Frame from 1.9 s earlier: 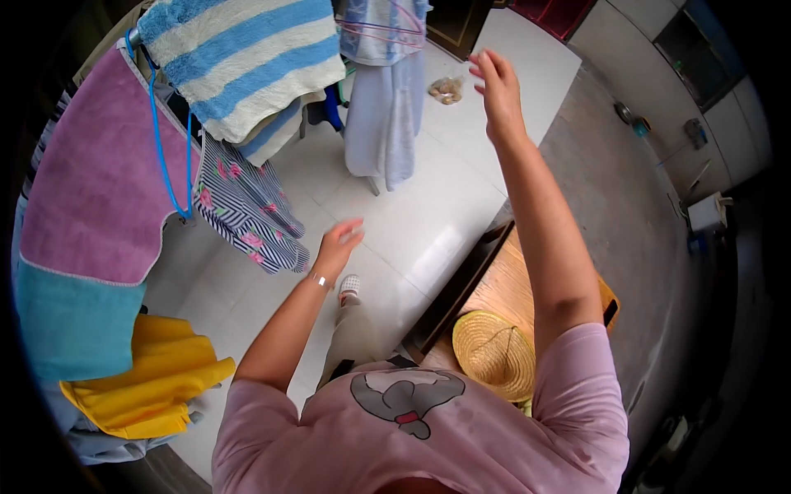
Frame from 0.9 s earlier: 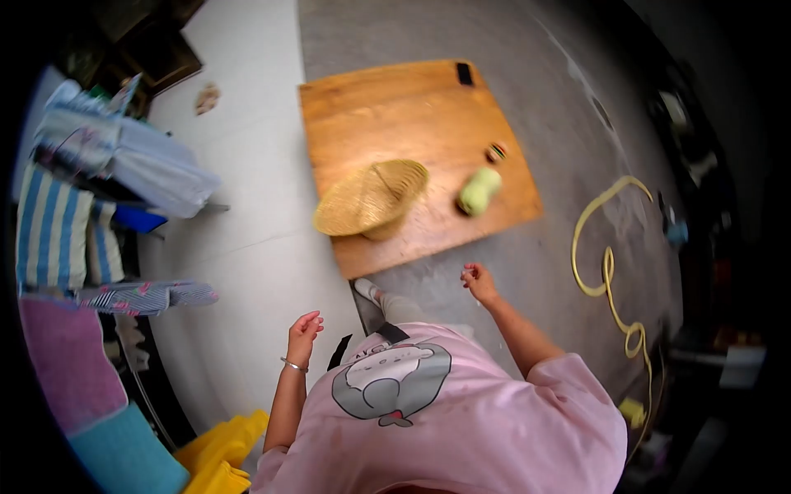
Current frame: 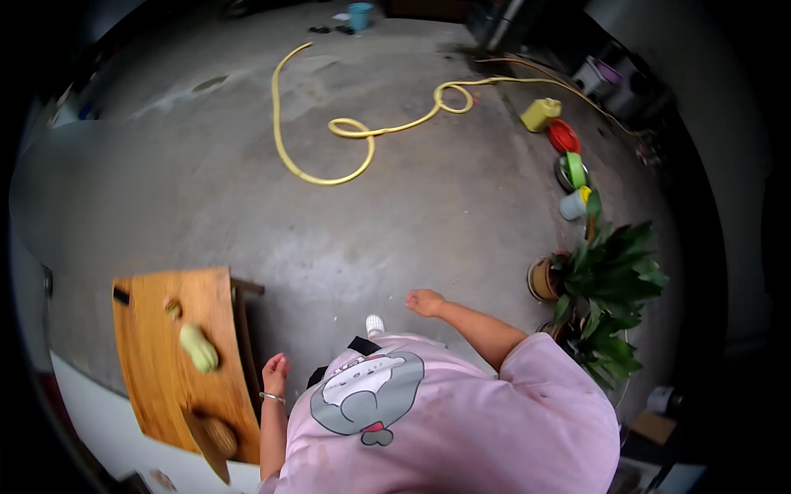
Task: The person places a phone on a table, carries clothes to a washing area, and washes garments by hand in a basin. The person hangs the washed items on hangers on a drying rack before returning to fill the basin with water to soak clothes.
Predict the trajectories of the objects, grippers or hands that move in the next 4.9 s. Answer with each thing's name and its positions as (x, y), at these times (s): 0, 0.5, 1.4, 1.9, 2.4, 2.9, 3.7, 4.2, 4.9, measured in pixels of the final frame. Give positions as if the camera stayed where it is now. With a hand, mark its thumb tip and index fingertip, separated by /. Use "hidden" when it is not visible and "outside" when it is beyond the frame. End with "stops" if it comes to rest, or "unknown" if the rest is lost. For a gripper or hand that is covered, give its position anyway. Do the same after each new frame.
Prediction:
left hand: (284, 358)/(283, 354) (285, 230)/(284, 234) (444, 87)/(440, 89) (467, 57)/(463, 57) (552, 51)/(553, 52) (540, 40)/(538, 41) (595, 57)/(594, 59) (596, 58)/(594, 59) (602, 63)/(598, 60)
right hand: (407, 305)/(410, 302) (475, 233)/(477, 238) (533, 137)/(532, 141) (545, 98)/(544, 102) (570, 94)/(568, 97) (589, 75)/(589, 77) (615, 96)/(614, 97) (625, 74)/(624, 76) (608, 75)/(608, 76)

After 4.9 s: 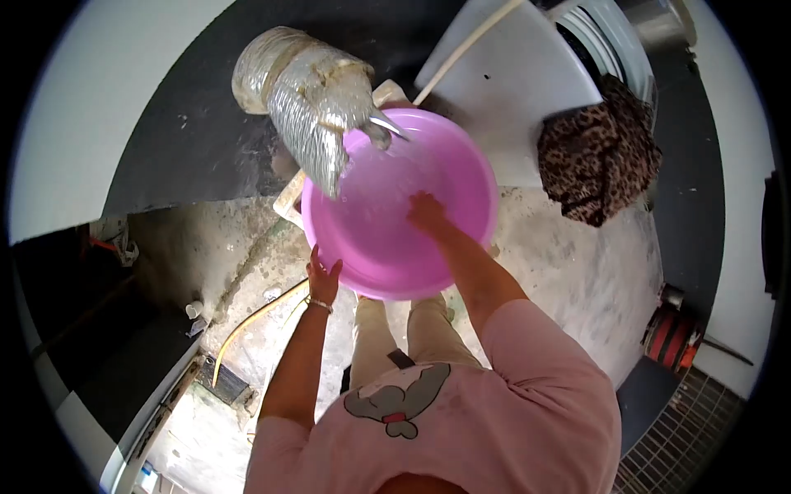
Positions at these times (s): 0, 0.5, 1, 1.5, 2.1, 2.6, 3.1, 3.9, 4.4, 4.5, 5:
purple plastic basin: (399, 204) (404, 208) (402, 199) (402, 201) (400, 202) (399, 202) (410, 225) (466, 246) (471, 244) (468, 245) (449, 231)
left hand: (340, 264)/(316, 245) (348, 261)/(325, 244) (383, 226)/(370, 207) (327, 237)/(321, 235) (328, 245)/(324, 244) (328, 246)/(323, 244) (330, 261)/(327, 260) (379, 272)/(374, 270) (384, 269)/(380, 268) (381, 269)/(378, 269) (371, 265)/(369, 266)
right hand: (410, 212)/(414, 199) (361, 207)/(362, 205) (384, 204)/(377, 206) (426, 184)/(430, 175) (345, 240)/(343, 223) (479, 163)/(475, 134) (476, 168)/(476, 153) (539, 193)/(536, 173) (542, 190)/(535, 167) (539, 187)/(532, 165) (502, 136)/(495, 129)

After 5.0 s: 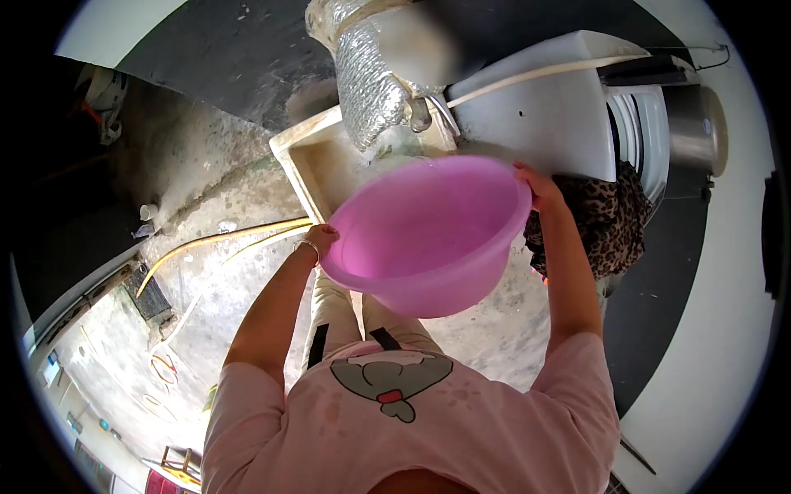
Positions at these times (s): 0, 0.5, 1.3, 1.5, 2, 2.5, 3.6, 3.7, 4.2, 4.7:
purple plastic basin: (426, 235) (430, 224) (385, 197) (378, 195) (379, 193) (371, 188) (366, 180) (365, 180) (364, 180) (378, 191)
left hand: (339, 235)/(337, 236) (348, 244)/(352, 246) (296, 202)/(295, 198) stops
right hand: (514, 171)/(509, 162) (488, 98)/(497, 102) (478, 187)/(487, 175) (469, 171)/(483, 160) (505, 18)/(472, 2) (436, 130)/(423, 129) (319, 198)/(324, 181) (350, 231)/(344, 214) (312, 204)/(322, 191) (467, 168)/(480, 154)

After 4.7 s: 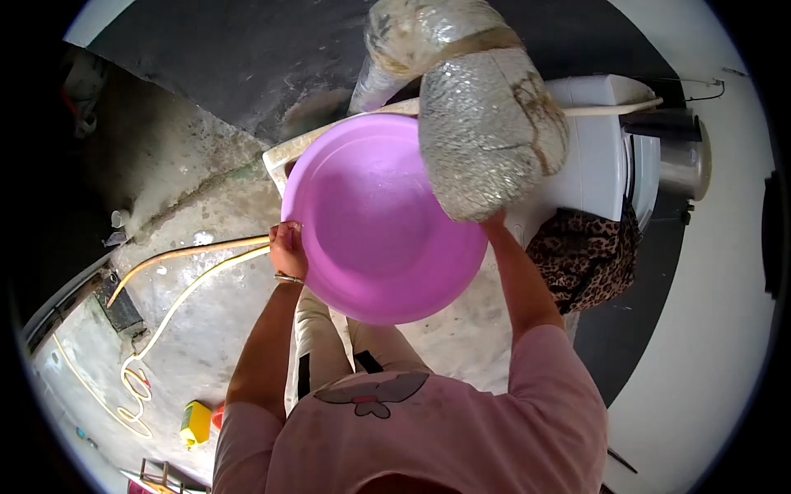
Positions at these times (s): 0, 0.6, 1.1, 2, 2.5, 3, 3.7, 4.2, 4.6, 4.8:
purple plastic basin: (384, 219) (409, 209) (400, 265) (370, 252) (418, 254) (448, 253) (403, 226) (380, 217) stops
left hand: (297, 228)/(296, 224) (335, 239)/(336, 237) (296, 245)/(293, 239) (277, 240)/(274, 232) (314, 260)/(316, 261) (348, 271)/(351, 278) (298, 213)/(297, 209) (285, 205)/(283, 202) (297, 229)/(291, 227) (351, 279)/(347, 272)
right hand: (474, 196)/(487, 183) (496, 207)/(495, 212) (506, 237)/(509, 223) (464, 230)/(471, 216) (504, 172)/(498, 168) (521, 132)/(525, 135) (506, 212)/(508, 204) (473, 218)/(480, 210) (485, 238)/(498, 224) (516, 295)/(535, 275)

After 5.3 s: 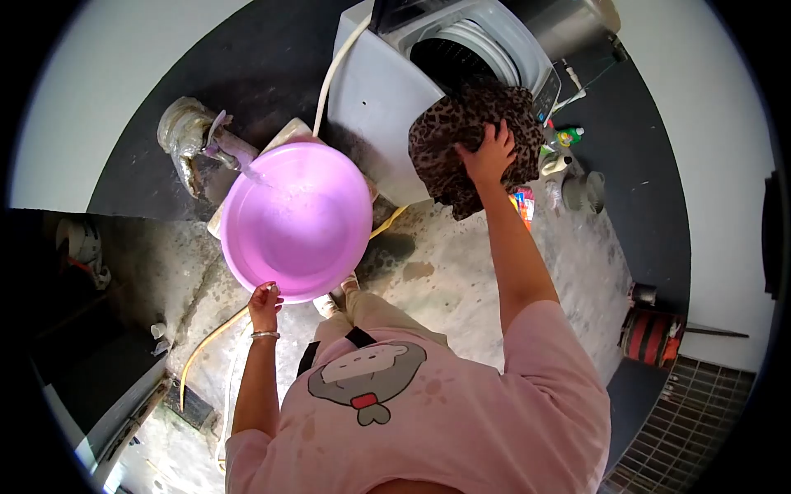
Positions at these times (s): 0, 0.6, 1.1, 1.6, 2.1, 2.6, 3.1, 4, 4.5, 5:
leopard-print garment: (476, 146) (457, 158) (339, 215) (274, 245) (287, 241) (284, 233) (284, 233) (322, 241) (311, 235) (340, 230)
small white scrap: (272, 289) (255, 315) (264, 282) (242, 267) (261, 278) (253, 275) (280, 274) hidden hidden hidden
left hand: (275, 287)/(274, 284) (258, 315)/(259, 312) (265, 282)/(266, 275) (247, 268)/(248, 258) (262, 277)/(265, 274) (252, 275)/(252, 270) (277, 287)/(271, 272) (332, 293)/(324, 276) (267, 234)/(262, 232) (321, 247)/(314, 242)
right hand: (459, 147)/(488, 122) (485, 145)/(487, 139) (376, 189)/(350, 188) (321, 208)/(311, 210) (300, 267)/(296, 236) (262, 283)/(248, 262) (282, 274)/(281, 272) (412, 319)/(409, 316) (503, 320)/(499, 317) (510, 320)/(508, 318)

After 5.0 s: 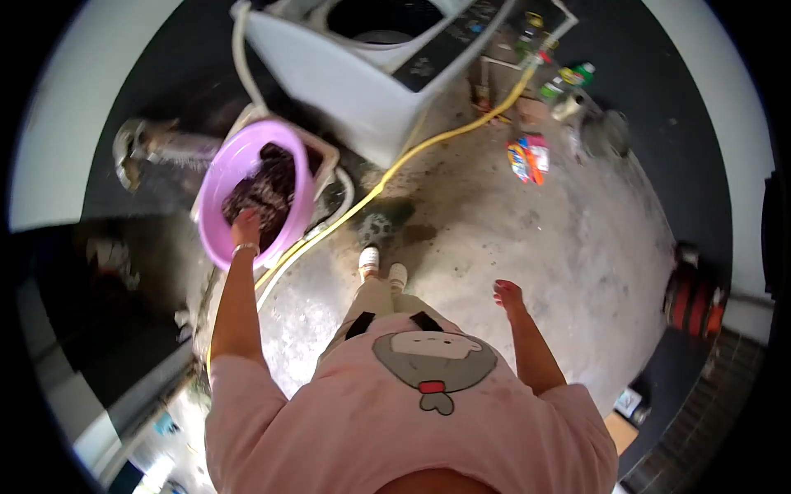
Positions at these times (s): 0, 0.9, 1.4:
leopard-print garment: (262, 195) (366, 171) hidden
left hand: (257, 215)/(253, 211) (486, 178)/(484, 173) (523, 144)/(521, 139)
right hand: (494, 285)/(494, 282) (582, 263)/(579, 263) (620, 187)/(617, 185)

